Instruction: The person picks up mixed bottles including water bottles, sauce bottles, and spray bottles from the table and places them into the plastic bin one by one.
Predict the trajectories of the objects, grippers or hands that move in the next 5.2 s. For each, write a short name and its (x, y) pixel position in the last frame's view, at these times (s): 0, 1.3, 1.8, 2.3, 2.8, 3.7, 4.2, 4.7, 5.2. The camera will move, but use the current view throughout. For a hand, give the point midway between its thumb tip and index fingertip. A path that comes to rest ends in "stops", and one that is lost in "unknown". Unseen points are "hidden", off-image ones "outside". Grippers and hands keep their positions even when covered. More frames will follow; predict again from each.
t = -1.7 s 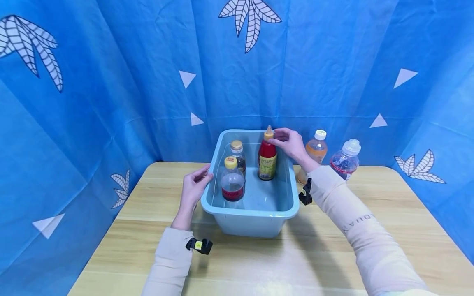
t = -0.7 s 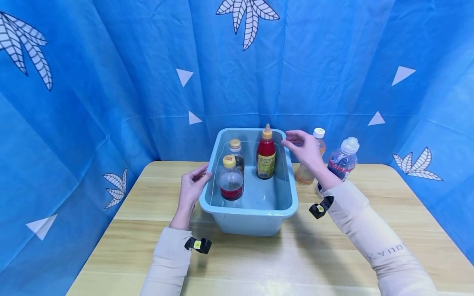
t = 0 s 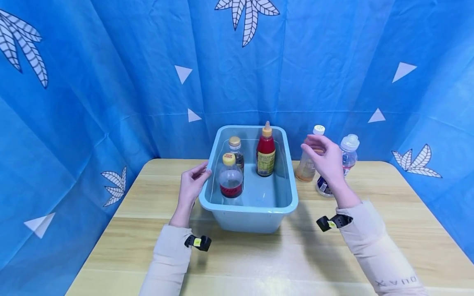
sports drink bottle with dark blue label: (343, 163) (343, 163) (343, 163) (343, 163) (333, 168) (333, 167) (333, 170) (328, 167) (324, 160)
right hand: (303, 140) (344, 151) (352, 145) (352, 143) (350, 142) (349, 143) (348, 143) (344, 138) (342, 128)

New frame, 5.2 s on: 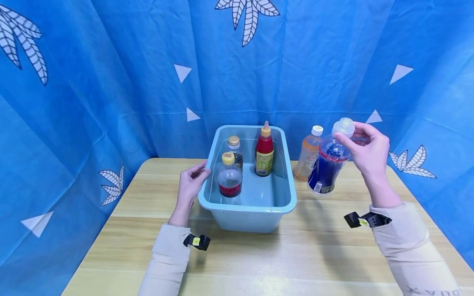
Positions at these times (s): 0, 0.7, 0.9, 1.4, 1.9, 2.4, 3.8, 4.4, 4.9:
sports drink bottle with dark blue label: (328, 161) (326, 151) (324, 146) (316, 136) (303, 134) (291, 135) (269, 156) (268, 163) (266, 167)
right hand: (341, 129) (339, 116) (339, 110) (332, 99) (316, 96) (301, 98) (275, 127) (271, 137) (268, 142)

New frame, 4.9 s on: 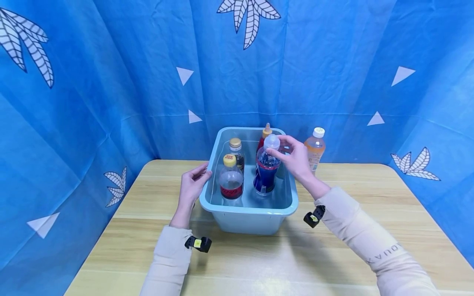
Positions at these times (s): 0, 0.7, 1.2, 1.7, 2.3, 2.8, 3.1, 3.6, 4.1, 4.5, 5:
right hand: (268, 143) (266, 146) (265, 145) (265, 145) (266, 144) (267, 144) (266, 145) (268, 145) (276, 145) (284, 146) (293, 146)

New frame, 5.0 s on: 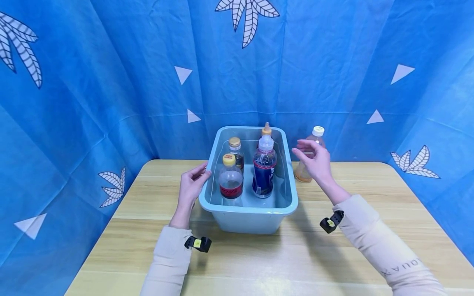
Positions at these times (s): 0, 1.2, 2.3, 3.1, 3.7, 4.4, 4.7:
right hand: (293, 146) (317, 135) (317, 132) stops

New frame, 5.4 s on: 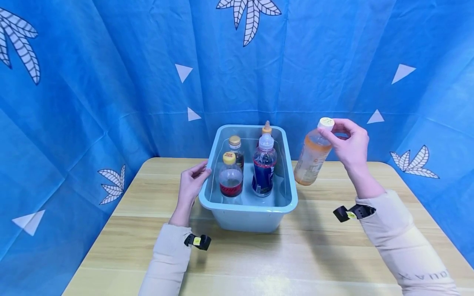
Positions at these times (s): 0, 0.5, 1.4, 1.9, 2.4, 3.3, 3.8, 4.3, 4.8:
orange drink bottle with white cap: (313, 154) (315, 150) (319, 143) (310, 146) (296, 148) (279, 163) (274, 172) (272, 178) (270, 182)
right hand: (322, 125) (327, 118) (336, 111) (326, 114) (311, 117) (288, 132) (281, 142) (276, 153) (273, 160)

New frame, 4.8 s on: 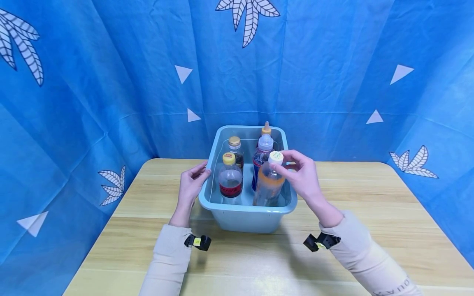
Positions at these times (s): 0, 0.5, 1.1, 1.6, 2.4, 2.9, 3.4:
orange drink bottle with white cap: (270, 183) (265, 186) (263, 188) (263, 189) (263, 189) (258, 189) (258, 191)
right hand: (272, 160) (267, 165) (263, 169) (262, 171) stops

